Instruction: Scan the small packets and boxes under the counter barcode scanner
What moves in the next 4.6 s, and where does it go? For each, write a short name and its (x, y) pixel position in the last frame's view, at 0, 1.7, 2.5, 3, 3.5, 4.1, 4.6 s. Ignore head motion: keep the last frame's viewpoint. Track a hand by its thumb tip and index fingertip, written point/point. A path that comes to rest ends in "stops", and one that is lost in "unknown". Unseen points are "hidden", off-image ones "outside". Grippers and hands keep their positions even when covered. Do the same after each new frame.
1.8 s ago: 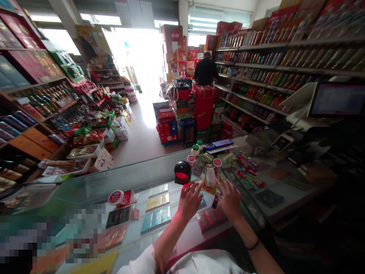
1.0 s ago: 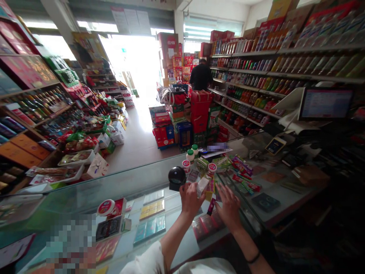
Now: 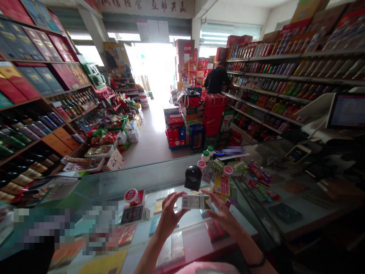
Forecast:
white and green box: (196, 202) (195, 196) (193, 202) (190, 201) (157, 210) (130, 215) (134, 212)
left hand: (188, 206)/(185, 195) (188, 189)/(192, 194) (186, 195)/(190, 204) (181, 197)/(183, 199) (147, 214)/(147, 201) (122, 225)/(117, 209) (144, 217)/(125, 202)
right hand: (205, 210)/(202, 193) (201, 195)/(201, 194) (198, 200)/(198, 201) (193, 206)/(197, 199) (173, 212)/(167, 206) (146, 213)/(135, 212) (187, 204)/(182, 192)

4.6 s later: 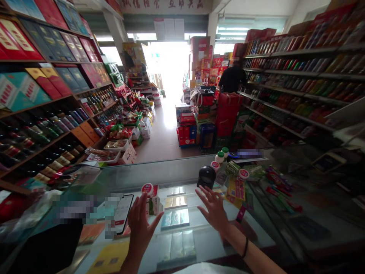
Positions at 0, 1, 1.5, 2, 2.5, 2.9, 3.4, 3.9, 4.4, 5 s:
yellow and pink flat box: (236, 189) (236, 189) (237, 194) (233, 203) (215, 201) (210, 192) (210, 190) (195, 198) (148, 209) (145, 207)
left hand: (160, 211)/(144, 195) (233, 201)/(235, 193) (236, 203)/(230, 194) (227, 210)/(221, 189) (210, 204)/(205, 189) (208, 188)/(205, 186) (207, 185)/(205, 184) (189, 209)/(181, 188) (139, 223)/(134, 202) (141, 220)/(130, 198)
right hand: (201, 204)/(196, 191) (262, 208)/(261, 197) (252, 204)/(250, 191) (251, 208)/(243, 202) (227, 212)/(226, 198) (220, 198)/(225, 191) (219, 194)/(225, 190) (206, 212)/(208, 187) (157, 222)/(161, 195) (156, 221)/(161, 187)

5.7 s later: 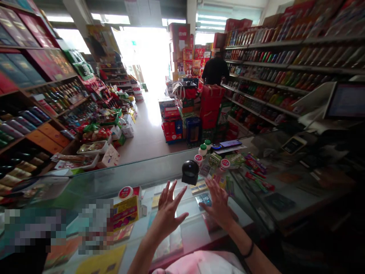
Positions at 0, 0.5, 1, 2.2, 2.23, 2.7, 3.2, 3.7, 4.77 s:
yellow and pink flat box: (220, 181) (220, 181) (206, 195) (188, 184) (188, 184) (187, 184) (181, 185) (185, 193) (121, 212)
left hand: (183, 212)/(185, 188) (214, 197)/(219, 187) (202, 202)/(202, 199) (179, 179)/(173, 184) (179, 179)/(173, 185) (178, 178)/(173, 185) (183, 191)/(167, 184) (185, 206)/(169, 188) (124, 222)/(105, 207)
right hand: (200, 201)/(205, 181) (236, 197)/(234, 183) (225, 198)/(219, 186) (196, 180)/(202, 181) (195, 180)/(202, 182) (195, 181)/(202, 182) (193, 185)/(193, 190) (192, 193)/(191, 193) (178, 202)/(174, 198)

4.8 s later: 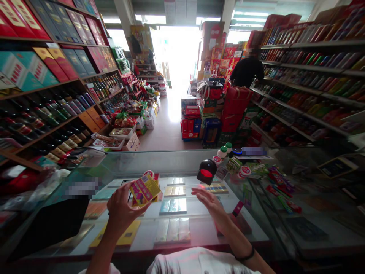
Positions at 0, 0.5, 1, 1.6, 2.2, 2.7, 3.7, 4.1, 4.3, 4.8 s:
purple gum pack: (238, 209) (238, 209) (238, 209) (238, 209) (231, 203) (221, 193) (216, 189) (211, 190) (210, 187) (209, 184)
left hand: (147, 200)/(134, 183) (150, 201)/(135, 181) (169, 201)/(157, 179) (236, 222)/(237, 206) (227, 206)/(227, 202) (215, 196)/(214, 189) (212, 196)/(210, 186) (210, 194)/(212, 188) (209, 193)/(214, 186) (201, 184)/(203, 180)
right hand: (197, 194)/(192, 190) (207, 191)/(202, 187) unknown

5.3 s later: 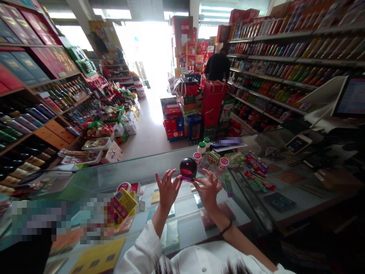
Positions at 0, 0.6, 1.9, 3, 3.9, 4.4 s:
purple gum pack: (188, 178) (180, 181) (121, 208) stops
green gum pack: (229, 185) (229, 185) (229, 185) (229, 185) (213, 187) (197, 189)
left hand: (179, 180)/(181, 177) (171, 185)/(174, 181) (113, 220)/(114, 202) (215, 194)/(217, 182) (210, 189)/(210, 184) (189, 191)/(189, 186)
right hand: (195, 180)/(195, 180) (189, 183)/(188, 181) (132, 213)/(127, 206) (233, 187)/(233, 180) (222, 189)/(218, 185) (206, 193)/(205, 185)

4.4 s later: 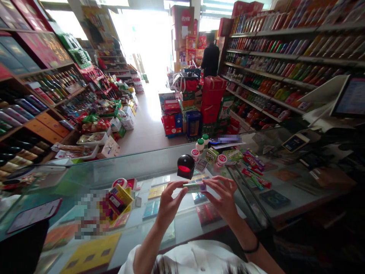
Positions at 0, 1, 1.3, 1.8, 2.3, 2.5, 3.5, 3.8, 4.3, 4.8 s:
green gum pack: (194, 186) (187, 180) (185, 178) (178, 184) (128, 197) (119, 200) (113, 206) (114, 202) stops
left hand: (186, 188)/(186, 183) (182, 182)/(179, 176) (180, 181)/(178, 175) (170, 188)/(171, 180) (114, 205)/(117, 193) (100, 208)/(107, 194) (101, 206)/(88, 192) (100, 209)/(89, 195) (109, 208)/(98, 193) (182, 194)/(181, 179)
right hand: (204, 190)/(202, 182) (193, 182)/(192, 178) (190, 179)/(190, 176) (183, 186)/(182, 180) (134, 200)/(135, 192) (121, 205)/(124, 198) (111, 217)/(119, 196) (114, 217)/(124, 192) (124, 216)/(136, 188) (210, 186)/(213, 177)

